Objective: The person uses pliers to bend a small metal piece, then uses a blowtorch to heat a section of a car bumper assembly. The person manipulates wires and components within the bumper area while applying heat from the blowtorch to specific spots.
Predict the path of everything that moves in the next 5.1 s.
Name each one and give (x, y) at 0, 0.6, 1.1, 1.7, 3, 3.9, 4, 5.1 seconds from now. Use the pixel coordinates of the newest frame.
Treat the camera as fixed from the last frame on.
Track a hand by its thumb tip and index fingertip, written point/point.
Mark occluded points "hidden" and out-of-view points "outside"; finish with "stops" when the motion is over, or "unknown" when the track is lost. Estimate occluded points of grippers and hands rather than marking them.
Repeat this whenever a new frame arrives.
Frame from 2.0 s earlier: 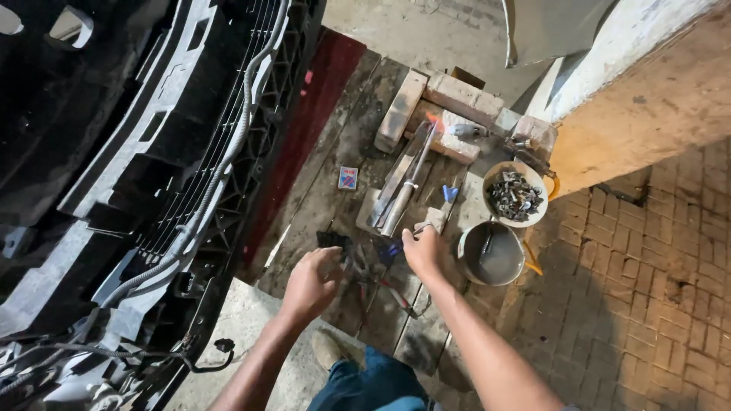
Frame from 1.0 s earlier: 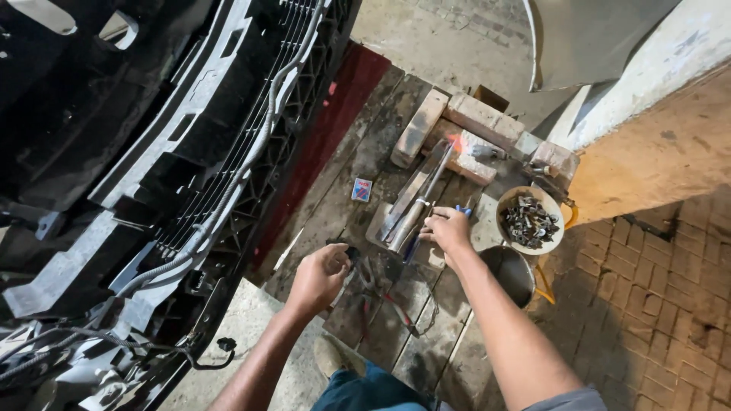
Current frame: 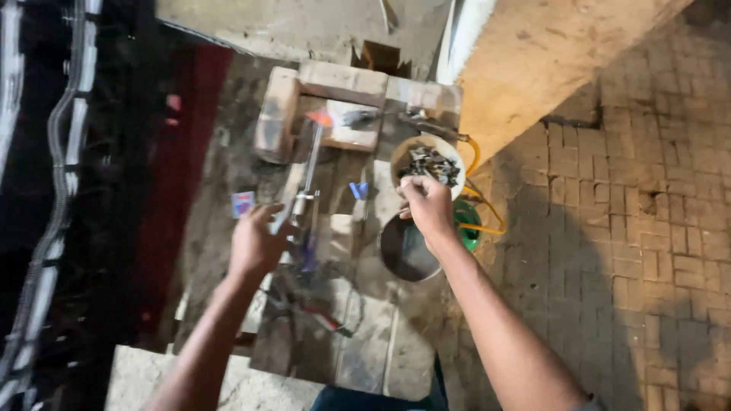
red and black needle-nose pliers: (299, 313) (299, 313) (299, 313) hidden hidden (287, 300) (283, 305) (346, 262)
left hand: (289, 221)/(282, 206) (312, 193)/(312, 176) (312, 195)/(312, 180) (268, 202)/(266, 185) (242, 268)/(239, 252) (197, 311)/(204, 293) (198, 308)/(203, 291) (358, 281)/(352, 283)
right hand: (402, 183)/(401, 183) (493, 178)/(494, 184) (465, 216)/(461, 221) (451, 231)/(455, 237) (424, 204)/(427, 200) (307, 313)/(303, 283) (303, 313)/(298, 288) (342, 252)/(334, 246)

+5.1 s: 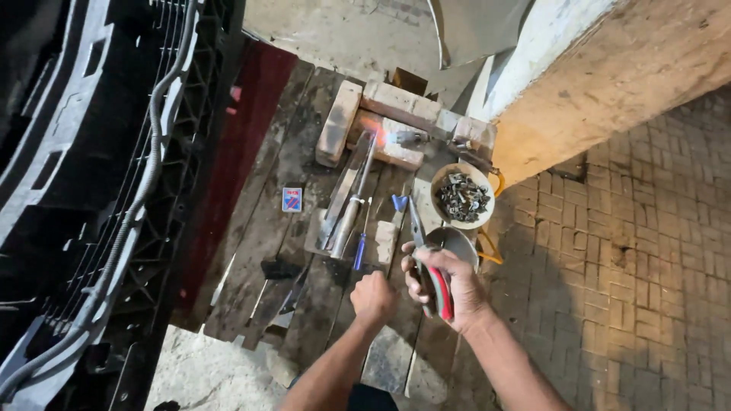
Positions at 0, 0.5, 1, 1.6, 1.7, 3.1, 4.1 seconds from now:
red and black needle-nose pliers: (427, 263) (379, 244) (315, 245) (320, 234) (360, 209) (273, 270) (255, 262)
length of thin metal wire: hidden (337, 224) (263, 203) (255, 197) (232, 203) (242, 218) (215, 221)
left hand: (390, 289)/(383, 291) (325, 245)/(330, 237) (242, 234)/(243, 217) (244, 208)/(253, 203) (226, 217)/(235, 209) (239, 223)/(240, 212) (193, 238)/(199, 229)
right hand: (418, 255)/(405, 250) (355, 251)/(361, 251) (301, 265)/(309, 268) (318, 253)/(318, 257) (344, 218)/(348, 223) (254, 286)/(270, 291) (238, 291)/(249, 268)

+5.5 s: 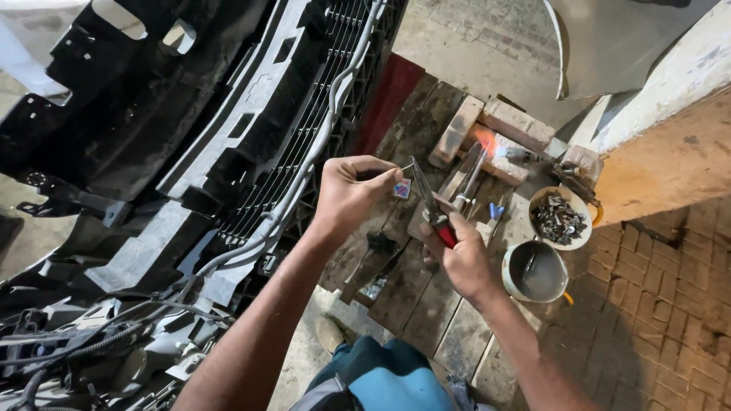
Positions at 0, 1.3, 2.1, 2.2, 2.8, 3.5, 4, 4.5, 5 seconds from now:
red and black needle-nose pliers: (433, 209) (444, 208) (449, 212) (452, 217) (458, 204) stops
length of thin metal wire: (404, 168) (416, 163) (426, 165) (432, 161) (435, 157) (439, 163) (436, 166) (438, 165) (432, 173)
left hand: (401, 172)/(401, 166) (415, 166)/(416, 165) (424, 166)/(423, 167) (429, 163)/(429, 163) (434, 159)/(433, 157) (436, 164)/(437, 162) (437, 165)/(436, 163) (432, 168)/(435, 163) (426, 176)/(431, 169)
right hand: (421, 229)/(427, 208) (431, 225)/(440, 203) (443, 221)/(435, 256) (474, 216)/(440, 255) (433, 220)/(439, 232) (432, 222)/(441, 229) (422, 227)/(437, 211) (440, 220)/(436, 225) (435, 226)/(439, 217)

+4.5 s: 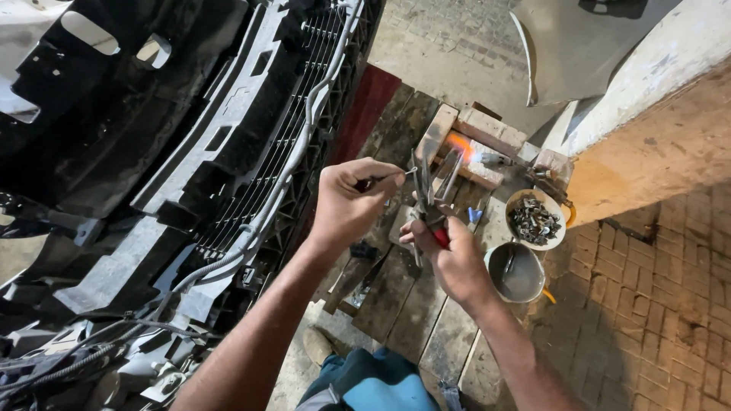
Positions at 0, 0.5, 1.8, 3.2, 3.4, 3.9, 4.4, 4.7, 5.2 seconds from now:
red and black needle-nose pliers: (428, 210) (427, 209) (422, 211) (411, 210) (409, 215) (409, 218) (418, 217) (425, 218) (433, 213)
length of thin metal wire: (409, 172) (406, 180) (397, 185) (393, 192) (392, 192) (389, 178) (394, 171) (395, 157) (401, 157)
small bent wire staple: hidden hidden hidden hidden hidden hidden hidden (413, 160) (431, 143)
left hand: (402, 176)/(405, 170) (399, 183)/(404, 177) (391, 189)/(395, 182) (404, 204)/(411, 184) (397, 208)/(408, 193) (382, 187)/(391, 165) (387, 173)/(399, 168) (387, 173)/(401, 163) (395, 164)/(392, 161)
right hand: (414, 225)/(411, 231) (410, 232)/(415, 223) (411, 231)/(426, 230) (386, 228)/(394, 228) (388, 238)/(402, 237) (393, 239)/(404, 261) (405, 219)/(408, 252) (434, 201)/(425, 250) (429, 205)/(411, 241)

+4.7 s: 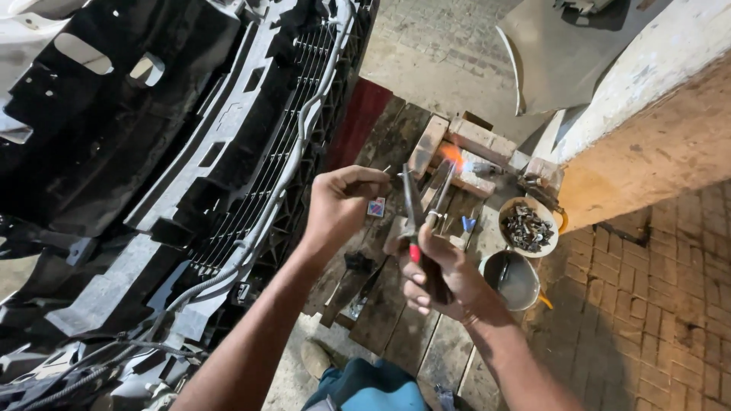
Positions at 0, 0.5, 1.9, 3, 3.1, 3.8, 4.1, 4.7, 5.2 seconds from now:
red and black needle-nose pliers: (417, 231) (423, 226) (407, 236) (409, 220) (409, 223) (401, 224) (427, 216) (476, 174) (480, 173)
length of thin metal wire: (385, 171) (391, 172) (379, 166) (374, 170) (375, 170) (375, 187) (391, 189) (411, 186) (409, 196)
small bent wire staple: (403, 174) (420, 158) (390, 178) (385, 180) (386, 182) (382, 183) (409, 182) (460, 155) hidden
left hand: (378, 187)/(391, 177) (385, 178)/(383, 176) (382, 183)/(383, 184) (378, 183)/(379, 186) (379, 186)/(377, 184) (382, 193)/(381, 184) (397, 193)/(393, 180) (404, 191)/(413, 181) (407, 199)/(407, 189)
right hand: (425, 214)/(418, 262) (419, 219)/(403, 255) (444, 217)/(390, 266) (386, 244)/(404, 240) (385, 249)/(400, 257) (373, 236)/(384, 247) (423, 237)/(427, 242) (483, 194)/(482, 191) (487, 192)/(489, 186)

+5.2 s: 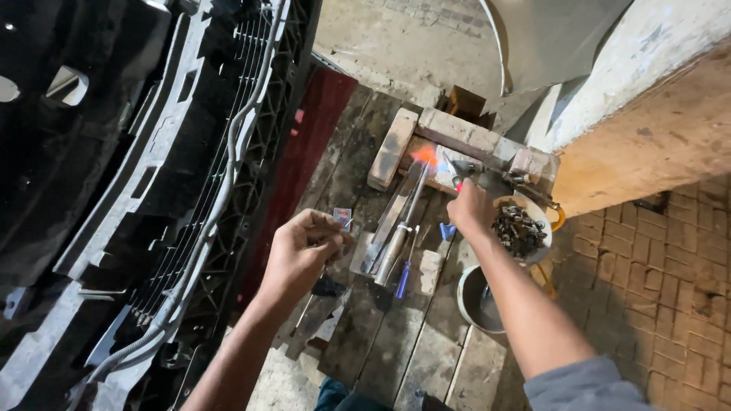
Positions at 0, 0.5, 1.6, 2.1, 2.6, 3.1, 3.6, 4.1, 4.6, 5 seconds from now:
red and black needle-nose pliers: (455, 177) (378, 247) (349, 310) (342, 315) (369, 268) (371, 270) (370, 266) (365, 280) (364, 277) (359, 279)
length of thin metal wire: (345, 236) (332, 230) (305, 259) (304, 252) (321, 233) (322, 235) (325, 235) (319, 243) (323, 243) (329, 253)
left hand: (341, 242)/(344, 226) (329, 232)/(328, 226) (295, 268)/(295, 262) (303, 258)/(299, 258) (302, 247)/(301, 247) (304, 248)/(306, 250) (303, 249)/(307, 251) (303, 253)/(305, 253) (309, 257)/(309, 247) (317, 265)/(317, 259)
right hand: (462, 201)/(466, 191) (373, 278)/(378, 252) (329, 319)/(342, 339) (378, 302)/(318, 329) (345, 288)/(370, 258) (349, 288)/(372, 257) (355, 289)/(374, 262) (329, 298)/(355, 298) (332, 303)/(354, 303) (332, 300)/(348, 289)

